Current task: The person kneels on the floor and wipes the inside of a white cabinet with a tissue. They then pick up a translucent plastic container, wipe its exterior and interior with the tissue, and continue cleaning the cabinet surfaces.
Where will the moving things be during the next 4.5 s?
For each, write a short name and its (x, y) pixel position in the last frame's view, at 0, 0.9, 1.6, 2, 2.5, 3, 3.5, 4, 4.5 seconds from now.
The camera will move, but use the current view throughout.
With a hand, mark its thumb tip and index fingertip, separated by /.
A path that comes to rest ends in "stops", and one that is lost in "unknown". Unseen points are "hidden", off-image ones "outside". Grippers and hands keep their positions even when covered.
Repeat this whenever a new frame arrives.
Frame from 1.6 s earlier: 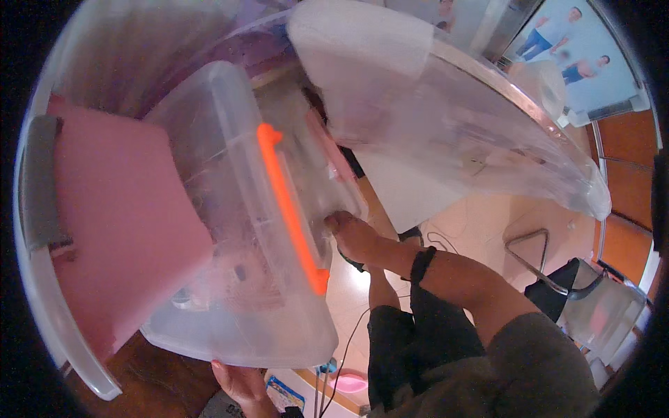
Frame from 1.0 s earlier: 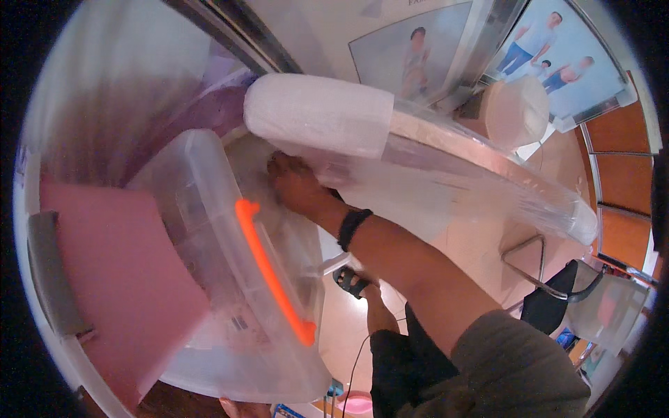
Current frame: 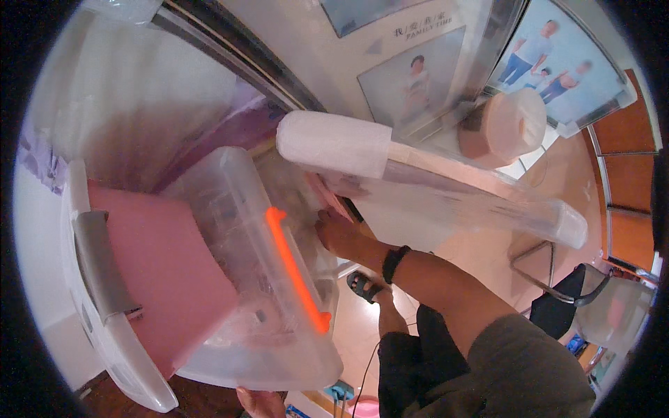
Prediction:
white tissue: (318, 230) (327, 229) (382, 257) (373, 232) (385, 246) (428, 219) (392, 229) (377, 224) (384, 224)
translucent storage box with orange latch: (256, 277) (260, 276) (256, 268) (216, 245) stops
left hand: (238, 386)/(244, 365) (267, 376)/(270, 349) (274, 355)/(279, 326) (291, 391)/(295, 359) (327, 399)/(331, 383) (365, 378)/(358, 370) (369, 358)/(355, 352) (376, 382)/(361, 378) (382, 387)/(368, 386)
right hand: (325, 239)/(326, 234) (333, 249)/(332, 241) (391, 268)/(388, 259) (383, 245)/(373, 227) (390, 239)/(385, 226) (438, 222)/(429, 214) (404, 229)/(392, 225) (382, 228)/(385, 219) (384, 223)/(387, 212)

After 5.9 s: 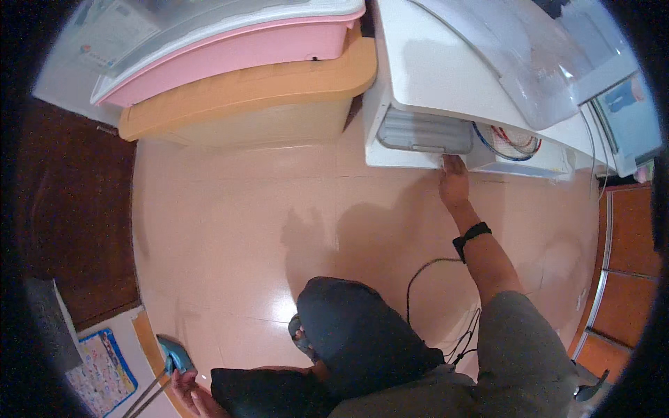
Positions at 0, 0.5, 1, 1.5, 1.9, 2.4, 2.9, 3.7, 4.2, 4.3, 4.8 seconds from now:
white tissue: (444, 161) (388, 161) (435, 204) (449, 193) (415, 164) (440, 173) (458, 172) (400, 179) (415, 171) (390, 171) (436, 174)
left hand: (192, 395)/(180, 373) (195, 391)/(184, 368) (193, 385)/(181, 371) (195, 383)/(179, 369) (186, 384)/(180, 361) (193, 377)/(186, 357) (184, 363)/(177, 340) (198, 392)/(188, 369) (198, 387)/(188, 366) (197, 384)/(187, 363) (201, 383)/(192, 362)
right hand: (444, 167)/(446, 152) (398, 174)/(394, 158) (441, 204)/(440, 194) (464, 187)/(456, 178) (410, 168)/(413, 161) (440, 183)/(437, 169) (459, 169)/(466, 168) (403, 176)/(398, 171) (429, 164)/(418, 154) (407, 162)/(394, 152) (467, 171)/(453, 159)

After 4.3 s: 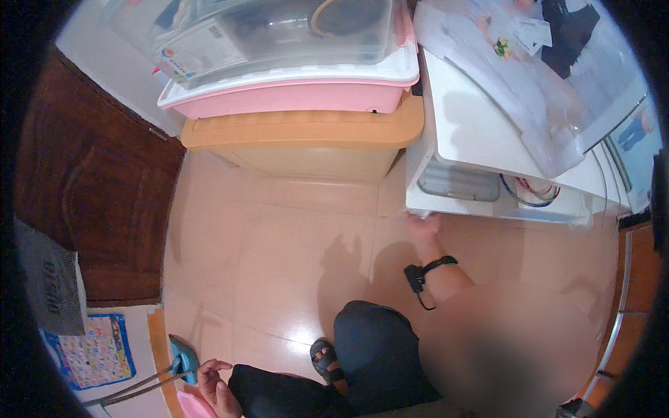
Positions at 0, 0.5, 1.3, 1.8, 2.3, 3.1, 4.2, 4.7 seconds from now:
white tissue: (421, 214) (463, 218) (429, 203) (423, 205) (407, 161) (492, 219) (452, 206) (447, 209)
left hand: (219, 384)/(214, 363) (223, 384)/(218, 364) (229, 377)/(219, 352) (228, 411)/(222, 383) (226, 406)/(221, 379) (241, 393)/(230, 372) (250, 380)/(238, 361) (250, 376)/(239, 356)
right hand: (437, 207)/(425, 197) (490, 216)/(479, 204) (430, 207)/(431, 198) (432, 213)/(423, 201) (414, 183)/(414, 168) (489, 215)/(485, 210) (449, 195)/(439, 190) (454, 197)/(445, 193)

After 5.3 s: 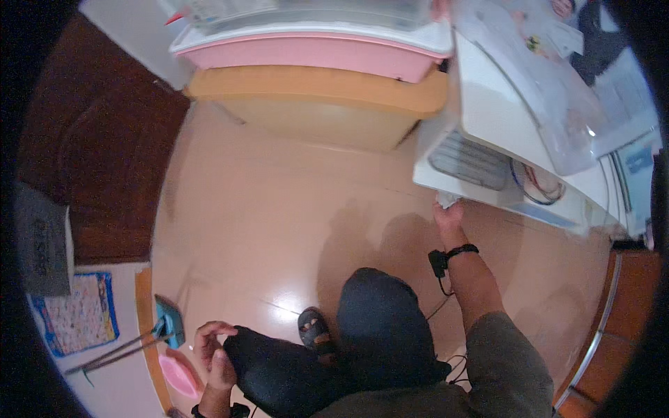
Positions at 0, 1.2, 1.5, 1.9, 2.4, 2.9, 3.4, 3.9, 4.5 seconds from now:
white tissue: (447, 199) (424, 198) (486, 216) (520, 226) (486, 215) (470, 208) (499, 232) (548, 242) (550, 208)
left hand: (221, 350)/(218, 322) (221, 346)/(220, 320) (214, 345)/(219, 319) (213, 334)/(222, 310) (215, 326)/(228, 307) (200, 264)/(209, 243) (267, 150)/(278, 140) (424, 108)/(429, 90) (464, 146)/(465, 130)
right hand: (461, 194)/(454, 187) (436, 188)/(430, 180) (498, 213)/(493, 206) (524, 219)/(523, 218) (496, 210)/(492, 211) (478, 208)/(481, 206) (497, 229)/(499, 224) (552, 241)/(555, 237) (546, 210)/(547, 209)

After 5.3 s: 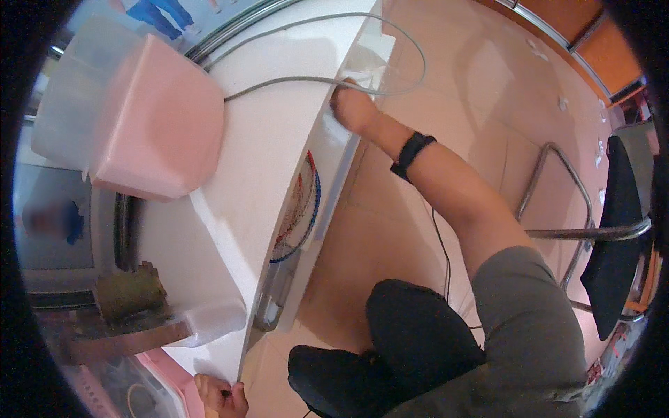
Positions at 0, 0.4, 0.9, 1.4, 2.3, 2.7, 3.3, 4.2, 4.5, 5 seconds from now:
white tissue: (341, 88) (353, 115) (371, 157) (390, 207) (228, 187) (274, 195) (209, 217) (232, 224) (259, 140) (244, 258)
left hand: (237, 379)/(228, 391) (239, 382)/(230, 392) (239, 378)/(227, 388) (242, 367)/(230, 380) (246, 361)/(233, 377) (246, 360)/(234, 376) (245, 362)/(232, 375) (248, 365)/(235, 378) stops
right hand: (333, 107)/(330, 99) (334, 117)/(322, 107) (324, 96)/(317, 94) (388, 200)/(371, 193) (256, 208)/(232, 199) (322, 204)/(278, 203) (235, 222)/(215, 214) (271, 222)/(233, 218) (284, 146)/(262, 144) (275, 252)/(249, 252)

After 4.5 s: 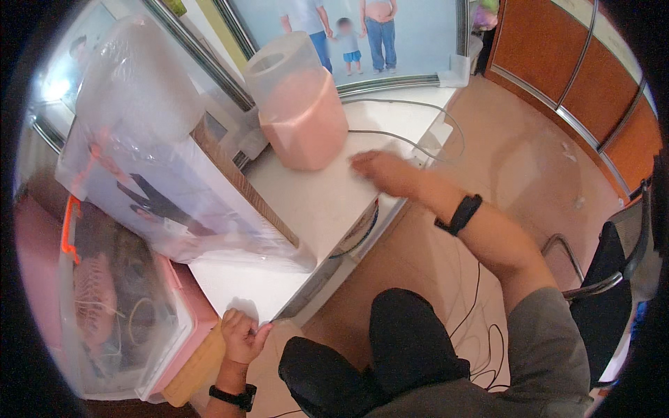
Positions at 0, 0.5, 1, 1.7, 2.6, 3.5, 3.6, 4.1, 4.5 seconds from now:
white tissue: (354, 167) (319, 235) (296, 224) (316, 224) (255, 281) (222, 291) (235, 312) (213, 264) (250, 319)
left hand: (271, 325)/(252, 332) (271, 327)/(252, 334) (268, 326)/(250, 333) (272, 320)/(255, 329) (250, 395)/(252, 401) (268, 404)/(269, 409) (270, 403)/(271, 407) (273, 410)/(274, 415) (281, 409)/(282, 413)
right hand: (369, 177)/(354, 171) (343, 239)/(324, 232) (317, 231)/(305, 230) (325, 230)/(315, 220) (257, 293)/(253, 270) (231, 298)/(223, 279) (245, 316)/(233, 297) (225, 276)/(218, 263) (270, 320)/(247, 310)

